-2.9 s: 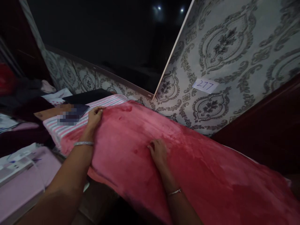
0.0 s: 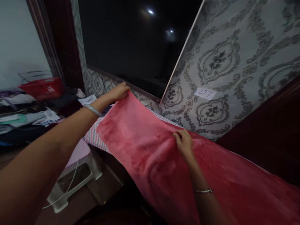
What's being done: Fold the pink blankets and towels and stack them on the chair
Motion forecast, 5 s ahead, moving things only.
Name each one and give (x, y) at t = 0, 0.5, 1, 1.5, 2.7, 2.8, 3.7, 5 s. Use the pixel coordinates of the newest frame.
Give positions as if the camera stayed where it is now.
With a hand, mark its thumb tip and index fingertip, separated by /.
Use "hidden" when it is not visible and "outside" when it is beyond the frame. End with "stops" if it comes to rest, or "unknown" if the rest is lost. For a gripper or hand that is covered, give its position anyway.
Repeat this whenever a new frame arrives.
coral-pink fleece blanket: (180, 169) (194, 180) (204, 179) (194, 174) (212, 194) (213, 196) (221, 202) (220, 196)
left hand: (126, 94)/(128, 94) (125, 102)/(128, 101) (134, 145)/(140, 146) (137, 157)/(145, 145) (148, 163)/(148, 163) (148, 160)/(147, 162) (145, 162)/(144, 163) (146, 129)/(146, 129)
right hand: (175, 132)/(173, 134) (185, 148)/(182, 146) (162, 168)/(162, 154) (158, 152)/(154, 148) (213, 170)/(211, 164) (213, 170)/(212, 165) (230, 177)/(226, 174) (231, 163)/(231, 158)

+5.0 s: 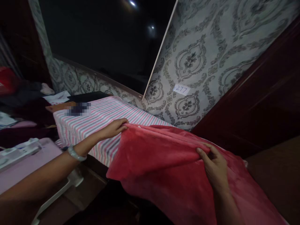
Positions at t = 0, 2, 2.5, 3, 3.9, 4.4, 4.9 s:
coral-pink fleece blanket: (190, 175) (176, 167) (180, 167) (177, 159) (185, 142) (179, 134) (149, 132)
right hand: (198, 147)/(199, 143) (155, 146)/(158, 137) (159, 140)/(156, 139) (206, 126)/(202, 126) (228, 123)/(223, 124) (225, 119)/(218, 121) (210, 112)/(207, 114)

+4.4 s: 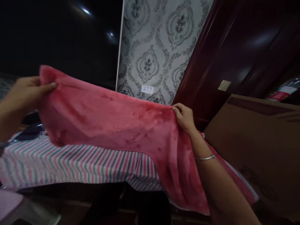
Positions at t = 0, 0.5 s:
coral-pink fleece blanket: (148, 128) (123, 134)
right hand: (173, 108)/(171, 110) (166, 105)/(165, 107)

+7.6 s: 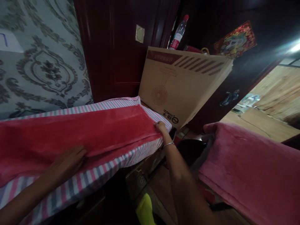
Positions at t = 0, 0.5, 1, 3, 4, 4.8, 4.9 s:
coral-pink fleece blanket: (68, 137) (67, 140) (58, 129) (110, 137) (122, 134) (126, 133) (126, 133)
left hand: (82, 155)/(86, 153) (84, 166)/(88, 163) (70, 146)/(77, 139) unknown
right hand: (153, 124)/(155, 126) (153, 127)/(155, 129) (152, 93)/(153, 94) (158, 117)/(160, 119) stops

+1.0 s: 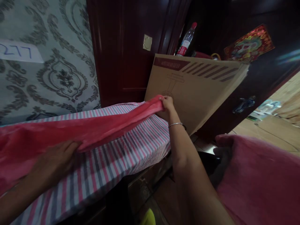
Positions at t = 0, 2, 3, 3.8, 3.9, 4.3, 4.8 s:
coral-pink fleece blanket: (66, 134) (115, 142) (127, 140) (131, 139) (131, 139) (134, 133) (130, 135)
right hand: (159, 99)/(159, 100) (164, 124)/(166, 125) (164, 124)/(166, 125) (165, 123)/(166, 125) (165, 122)/(166, 125) (168, 117)/(168, 114) (162, 117)/(162, 118)

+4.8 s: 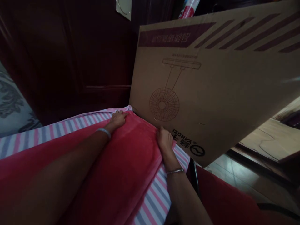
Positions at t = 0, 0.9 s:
coral-pink fleece blanket: (103, 175) (28, 205)
left hand: (124, 117)/(129, 114) (131, 215)/(142, 184)
right hand: (159, 132)/(158, 132) (172, 136)/(168, 133)

